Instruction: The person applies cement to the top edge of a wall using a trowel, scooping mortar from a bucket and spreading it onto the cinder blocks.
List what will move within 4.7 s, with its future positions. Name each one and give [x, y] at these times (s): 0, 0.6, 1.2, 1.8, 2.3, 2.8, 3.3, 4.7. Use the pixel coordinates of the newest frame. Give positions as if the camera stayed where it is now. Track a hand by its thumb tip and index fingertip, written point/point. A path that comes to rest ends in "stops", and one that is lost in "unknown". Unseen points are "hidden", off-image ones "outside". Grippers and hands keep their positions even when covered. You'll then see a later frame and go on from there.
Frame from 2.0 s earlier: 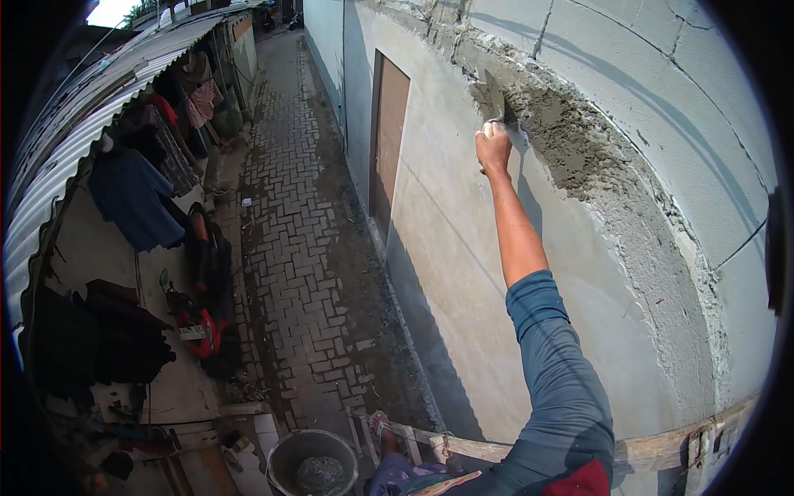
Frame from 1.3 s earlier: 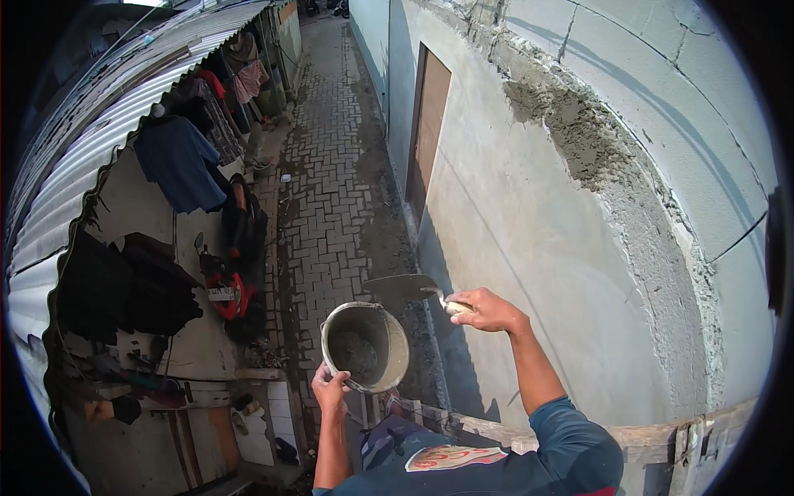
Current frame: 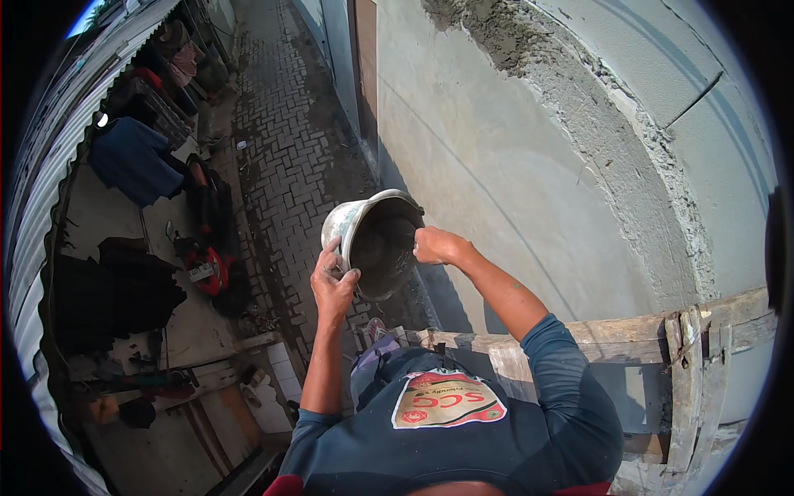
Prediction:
steel trowel with wooden handle: [403, 238] [371, 247] [363, 236] [369, 22] [448, 128] [434, 14] [463, 18] [457, 20]
cement-stained plastic bucket: [375, 244] [353, 230] [340, 222] [291, 280] [289, 373] [297, 358] [335, 288] [297, 371]
left hand: [353, 270]/[346, 261] [327, 264]/[319, 250] [318, 257]/[309, 254] [281, 317]/[275, 316] [281, 396]/[283, 394] [294, 397]/[292, 392] [320, 314]/[312, 313] [294, 387]/[291, 385]
right hand: [417, 241]/[427, 242] [389, 248]/[390, 257] [380, 237]/[384, 246] [398, 22]/[380, 27] [448, 143]/[449, 146] [435, 19]/[437, 22] [473, 36]/[476, 38] [448, 33]/[452, 36]

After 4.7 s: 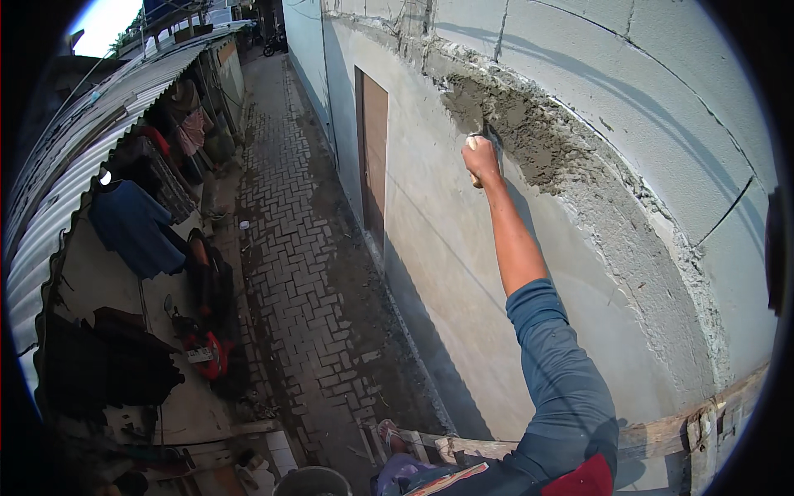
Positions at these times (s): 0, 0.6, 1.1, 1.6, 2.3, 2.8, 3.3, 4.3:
steel trowel with wooden handle: [473, 124] [482, 129] [410, 330] [426, 343] [432, 386] [406, 380] [366, 288] [477, 164]
cement-stained plastic bucket: [310, 484] [302, 476] [348, 407] [396, 363] [405, 376] [378, 362] [333, 363] [299, 456]
left hand: outside outside [335, 434]/[324, 426] [372, 388]/[365, 378] [382, 404]/[368, 405] [357, 398]/[339, 376] [317, 400]/[307, 401] [296, 489]/[286, 485]
right hand: [463, 139]/[467, 143] [469, 152]/[481, 143] [446, 353]/[441, 340] [442, 371]/[444, 363] [450, 377]/[455, 382] [429, 384]/[432, 391] [411, 276]/[398, 297] [478, 169]/[482, 178]

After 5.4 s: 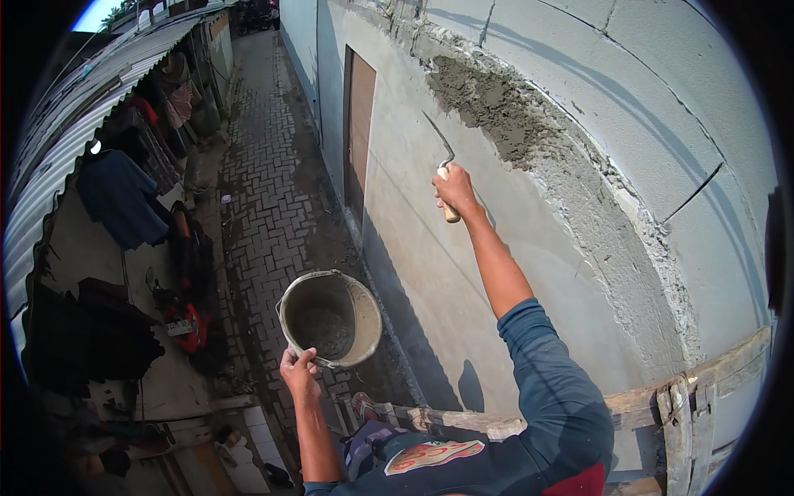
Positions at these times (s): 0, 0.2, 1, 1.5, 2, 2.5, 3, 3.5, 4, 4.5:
steel trowel with wooden handle: [444, 149] [457, 125] [454, 137] [488, 130] [515, 142] [466, 122] [397, 286] [404, 317] [408, 340] [398, 346]
cement-stained plastic bucket: [330, 319] [325, 348] [298, 407] [288, 423] [296, 405] [308, 396] [327, 362] [377, 324] [396, 328] [378, 341]
left hand: [312, 348]/[303, 343] [309, 374]/[300, 368] [288, 433]/[280, 430] [281, 453]/[270, 448] [287, 432]/[278, 431] [294, 423]/[285, 422] [313, 388]/[298, 368] [354, 351]/[352, 344] [372, 357]/[362, 357] [355, 368]/[350, 357]
right hand: [437, 174]/[442, 175] [446, 140]/[446, 145] [444, 148]/[449, 152] [471, 144]/[472, 153] [496, 156]/[496, 161] [451, 137]/[455, 142] [429, 309]/[428, 304] [413, 340]/[418, 341] [419, 360]/[425, 359] [419, 370]/[423, 369]

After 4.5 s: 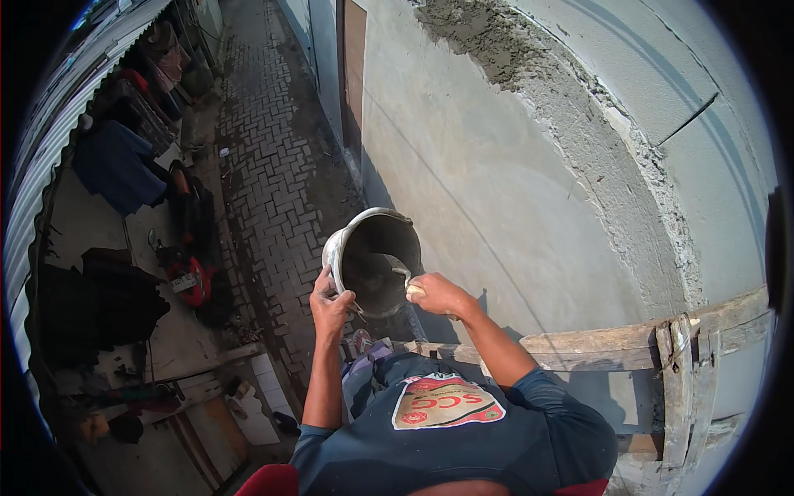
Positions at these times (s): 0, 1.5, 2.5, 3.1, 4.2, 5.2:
steel trowel with wooden handle: [392, 268] [441, 98] [361, 249] [377, 206] [335, 241] [342, 260]
cement-stained plastic bucket: [372, 263] [304, 350] [336, 273] [347, 213] [310, 241] [320, 258]
left hand: [349, 290]/[344, 279] [297, 384]/[289, 381] [321, 301]/[315, 289] [324, 244]/[321, 236] [294, 278]/[286, 278] [304, 290]/[295, 290]
right hand: [413, 293]/[418, 293] [432, 111]/[435, 115] [379, 260]/[381, 259] [388, 218]/[398, 223] [356, 243]/[359, 253] [370, 278]/[366, 267]

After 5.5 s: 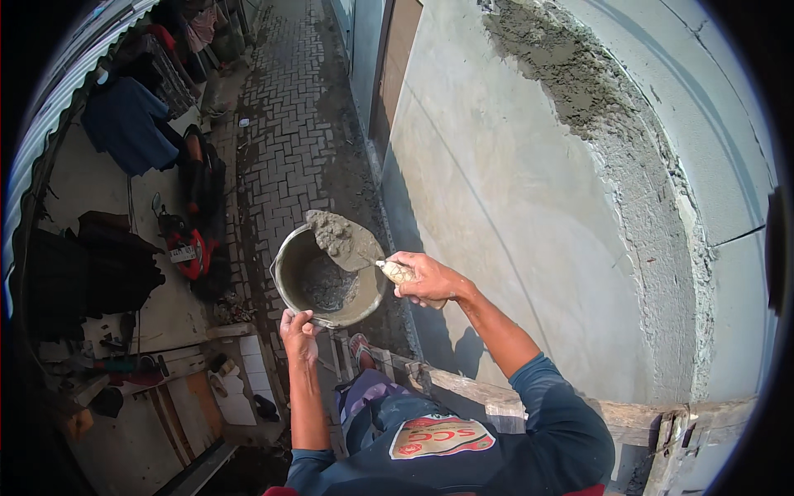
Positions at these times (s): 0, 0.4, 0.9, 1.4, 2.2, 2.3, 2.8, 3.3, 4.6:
steel trowel with wooden handle: [362, 253] [433, 88] [434, 59] [354, 38] [444, 103] [446, 57] [488, 16] [445, 28] [493, 23]
cement-stained plastic bucket: [329, 274] [292, 325] [269, 382] [264, 382] [286, 369] [284, 371] [284, 392] [288, 381] [284, 388]
left hand: [309, 308]/[301, 305] [280, 364]/[272, 355] [266, 423]/[263, 416] [265, 429]/[258, 423] [280, 411]/[277, 404] [281, 416]/[277, 407] [290, 444]/[280, 438] [283, 427]/[282, 420] [288, 436]/[283, 433]
right hand: [399, 289]/[386, 267] [447, 113]/[444, 106] [453, 71]/[456, 73] [389, 31]/[373, 40] [454, 128]/[454, 115] [454, 82]/[457, 66] [489, 29]/[491, 24] [474, 53]/[471, 34] [479, 38]/[481, 41]

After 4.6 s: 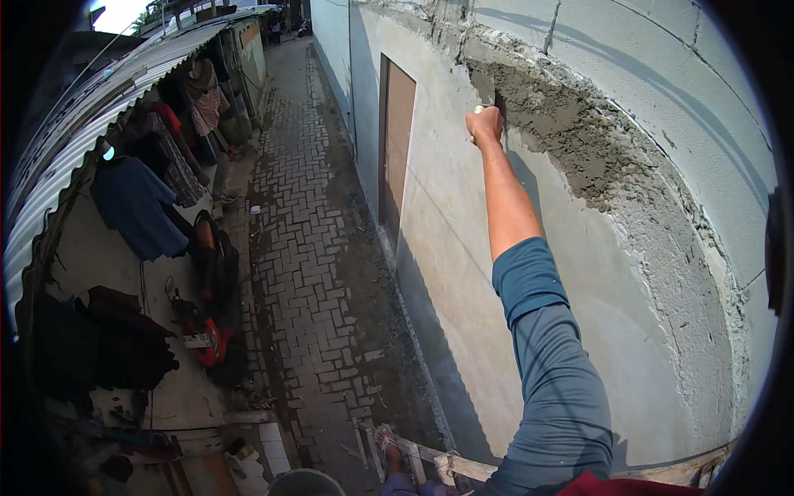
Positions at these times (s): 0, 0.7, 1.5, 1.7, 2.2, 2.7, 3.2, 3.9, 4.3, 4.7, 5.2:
steel trowel with wooden handle: [484, 94] [485, 92] [476, 90] [485, 95] [483, 101] [472, 111] [492, 102] [484, 105] [470, 190] [390, 335] [410, 389]
cement-stained plastic bucket: [304, 485] [302, 485] [305, 486] [300, 489] [307, 487] [305, 488] [306, 488] [308, 482] [317, 440] [362, 359] [377, 379]
left hand: outside outside outside outside outside outside outside outside [306, 472]/[298, 464] [340, 394]/[332, 373] [355, 413]/[337, 416]
right hand: [473, 113]/[475, 116] [468, 100]/[470, 106] [466, 110]/[470, 110] [471, 112]/[473, 115] [473, 120]/[477, 119] [460, 137]/[466, 135] [480, 123]/[492, 118] [489, 128]/[503, 120] [469, 250]/[464, 234] [416, 366]/[414, 355] [432, 391]/[434, 392]

